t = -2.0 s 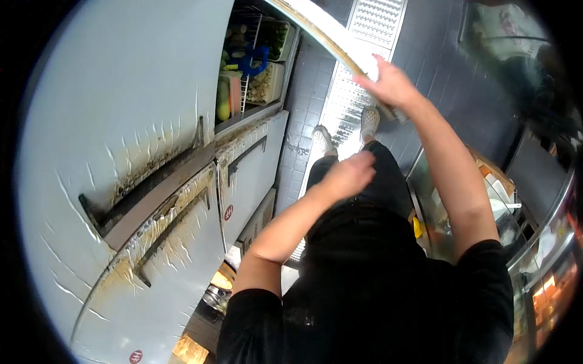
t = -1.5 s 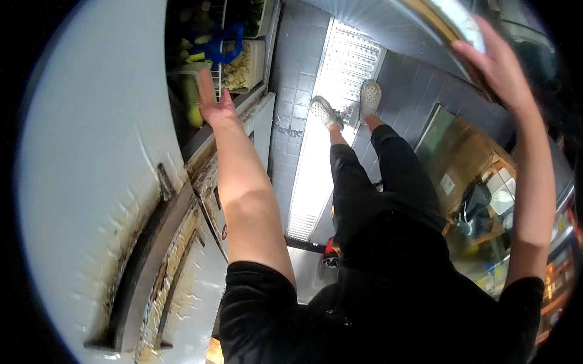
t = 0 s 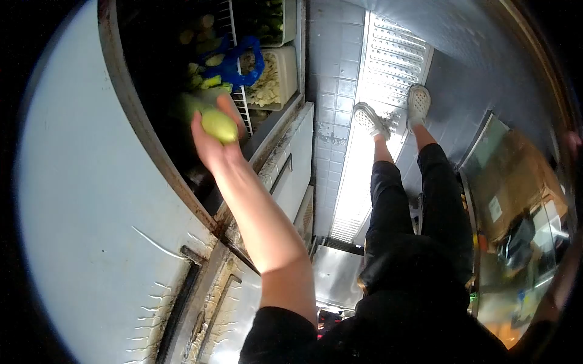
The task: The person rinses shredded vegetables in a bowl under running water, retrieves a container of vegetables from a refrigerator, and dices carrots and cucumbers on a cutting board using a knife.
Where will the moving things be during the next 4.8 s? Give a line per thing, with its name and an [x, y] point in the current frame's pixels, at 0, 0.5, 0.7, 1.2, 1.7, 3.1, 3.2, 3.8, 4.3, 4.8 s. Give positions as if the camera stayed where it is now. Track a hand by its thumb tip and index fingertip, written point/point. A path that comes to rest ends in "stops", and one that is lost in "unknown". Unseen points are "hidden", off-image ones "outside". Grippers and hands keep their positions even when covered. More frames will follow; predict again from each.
grey refrigerator door: [483, 50] [476, 33] [475, 37] [466, 55] [390, 104] hidden hidden hidden hidden hidden
clear plastic vegetable container: [202, 107] [202, 107] [204, 124] [217, 123] [318, 269] [298, 298] [291, 294] [258, 278] stops
left hand: [193, 115]/[205, 108] [215, 109]/[234, 100] [221, 134]/[227, 121] [250, 128]/[247, 111] [337, 254]/[329, 223] [308, 299]/[305, 293] [299, 297]/[295, 291] [281, 300]/[278, 297] [297, 296]/[296, 294] [286, 296]/[284, 293]

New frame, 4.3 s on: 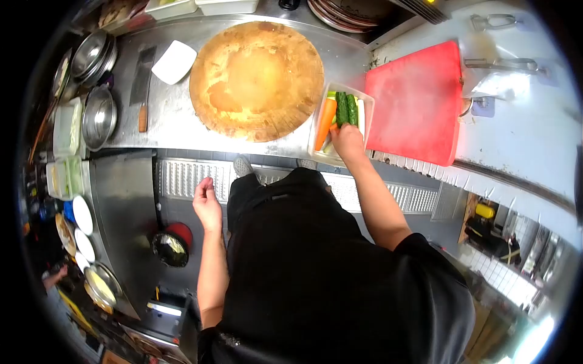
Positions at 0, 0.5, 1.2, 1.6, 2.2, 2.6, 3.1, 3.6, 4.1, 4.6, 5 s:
cleaver with wooden handle: [142, 84] [142, 84] [142, 84] [142, 84] [142, 84] [146, 82] [141, 87] [212, 90] [215, 95] [230, 92] [241, 104]
orange carrot piece: hidden hidden hidden hidden hidden [350, 134] [276, 84] [242, 87] stops
left hand: [209, 185]/[210, 179] [178, 152]/[181, 145] [167, 142]/[170, 135] [139, 142]/[132, 138] [149, 131]/[139, 136] [145, 129]/[133, 126] [141, 120]/[130, 108] [191, 144]/[187, 126] [195, 139]/[195, 117] [191, 141]/[206, 108] [182, 143]/[207, 113]
right hand: [333, 136]/[341, 131] [333, 129]/[336, 119] [336, 127]/[338, 127] [339, 128]/[344, 124] [340, 131]/[351, 130] [357, 134]/[352, 135] [273, 106]/[281, 79] [256, 92]/[248, 79] [252, 103]/[248, 91] stops

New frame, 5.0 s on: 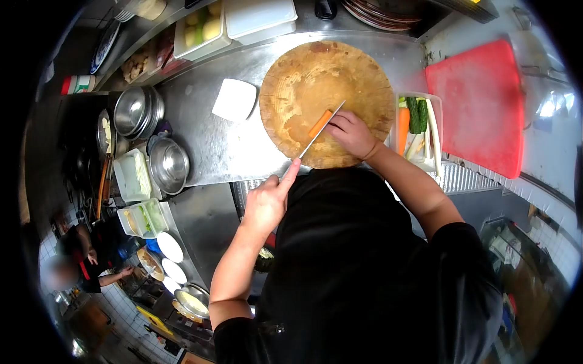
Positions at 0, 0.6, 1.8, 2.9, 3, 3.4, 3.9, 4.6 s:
cleaver with wooden handle: [320, 133] [320, 128] [334, 103] [327, 99] [325, 101] [332, 102] [333, 129] [327, 140]
orange carrot piece: [321, 124] [318, 117] [330, 116] [320, 123] [322, 126] [332, 131] [338, 136] [331, 128]
left hand: [279, 190]/[298, 161] [279, 186]/[304, 150] [295, 159]/[316, 125] [291, 151]/[306, 122] [291, 150]/[305, 120] [294, 159]/[314, 130] [292, 185]/[315, 156] [286, 197]/[309, 166]
right hand: [334, 133]/[326, 125] [334, 132]/[325, 125] [334, 131]/[328, 125] [331, 135]/[322, 124] [331, 135]/[323, 125] [342, 145]/[338, 138] [340, 147]/[339, 140] [337, 145]/[334, 138]

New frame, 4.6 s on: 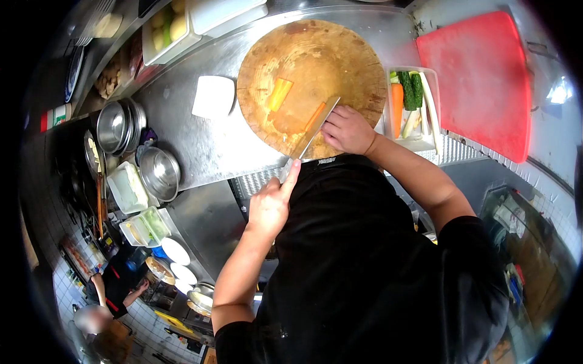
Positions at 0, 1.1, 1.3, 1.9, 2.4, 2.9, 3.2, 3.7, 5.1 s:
cleaver with wooden handle: [314, 130] [322, 126] [323, 128] [322, 128] [324, 130] [317, 123] [324, 130] [322, 152] [263, 143]
orange carrot piece: [316, 118] [322, 122] [324, 123] [325, 126] [324, 128] [327, 127] [328, 124] [328, 124] [317, 110]
left hand: [278, 195]/[298, 161] [282, 190]/[302, 159] [280, 191]/[302, 159] [282, 191]/[303, 160] [282, 191]/[302, 161] [286, 179]/[297, 149] [284, 183]/[299, 152] [280, 200]/[298, 174] [259, 199]/[254, 181]
right hand: [326, 134]/[322, 126] [331, 137]/[326, 129] [331, 137]/[326, 129] [335, 136]/[329, 131] [337, 135]/[332, 130] [337, 137]/[331, 130] [364, 116]/[367, 106] [333, 96]/[330, 92] [328, 118]/[324, 116]

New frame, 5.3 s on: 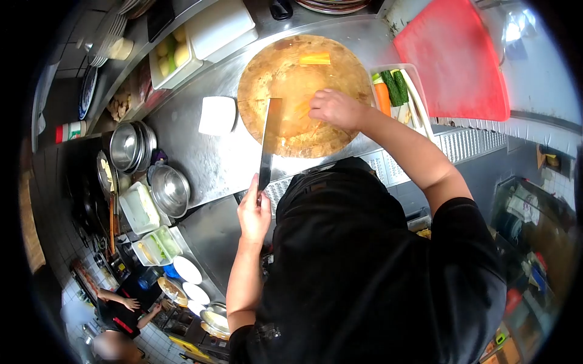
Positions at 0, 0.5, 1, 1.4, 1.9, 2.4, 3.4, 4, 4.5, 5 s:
cleaver with wooden handle: [270, 141] [301, 122] [307, 124] [310, 120] [306, 127] [304, 141] [240, 140] [291, 127] [291, 123] [298, 126]
left hand: [262, 195]/[255, 175] [271, 180]/[281, 152] [274, 181]/[286, 151] [275, 179]/[292, 148] [272, 181]/[289, 151] [275, 185]/[293, 157] [245, 200]/[235, 179] [282, 185]/[276, 161] [285, 185]/[280, 156] [285, 196]/[291, 160]
right hand: [321, 117]/[318, 117] [322, 135]/[316, 126] [319, 131]/[314, 123] [319, 131]/[314, 122] [340, 123]/[333, 116] [319, 103]/[316, 105] [316, 125]/[304, 105] [332, 129]/[331, 112] [323, 123]/[325, 119] [311, 122]/[309, 119]

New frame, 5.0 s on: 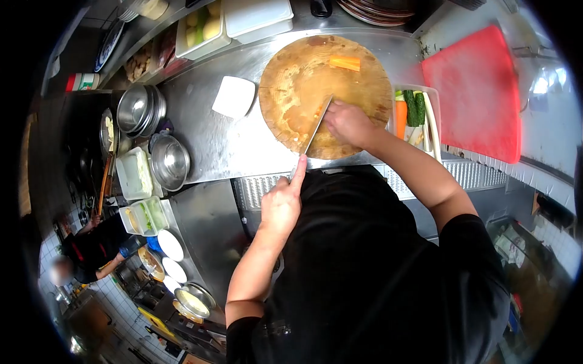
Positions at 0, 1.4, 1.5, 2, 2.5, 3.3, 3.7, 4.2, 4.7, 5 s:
cleaver with wooden handle: [317, 126] [317, 121] [319, 126] [320, 127] [323, 127] [327, 122] [330, 124] [331, 126] [333, 127] [334, 120]
orange carrot piece: [322, 117] [323, 113] [321, 115] [323, 117] [330, 117] [333, 116] [331, 117] [332, 119] [337, 121] [338, 118]
left hand: [288, 192]/[303, 157] [294, 186]/[305, 152] [293, 190]/[305, 155] [296, 189]/[307, 157] [296, 191]/[309, 156] [302, 186]/[313, 152] [304, 188]/[317, 154] [304, 188]/[317, 156] [304, 189]/[318, 157] [307, 181]/[320, 149]
right hand: [329, 124]/[327, 120] [332, 126]/[328, 122] [332, 125]/[328, 122] [336, 128]/[331, 124] [342, 130]/[341, 127] [342, 130]/[341, 127] [342, 131]/[340, 127] [343, 132]/[342, 128] [346, 132]/[344, 128] [348, 131]/[345, 126]

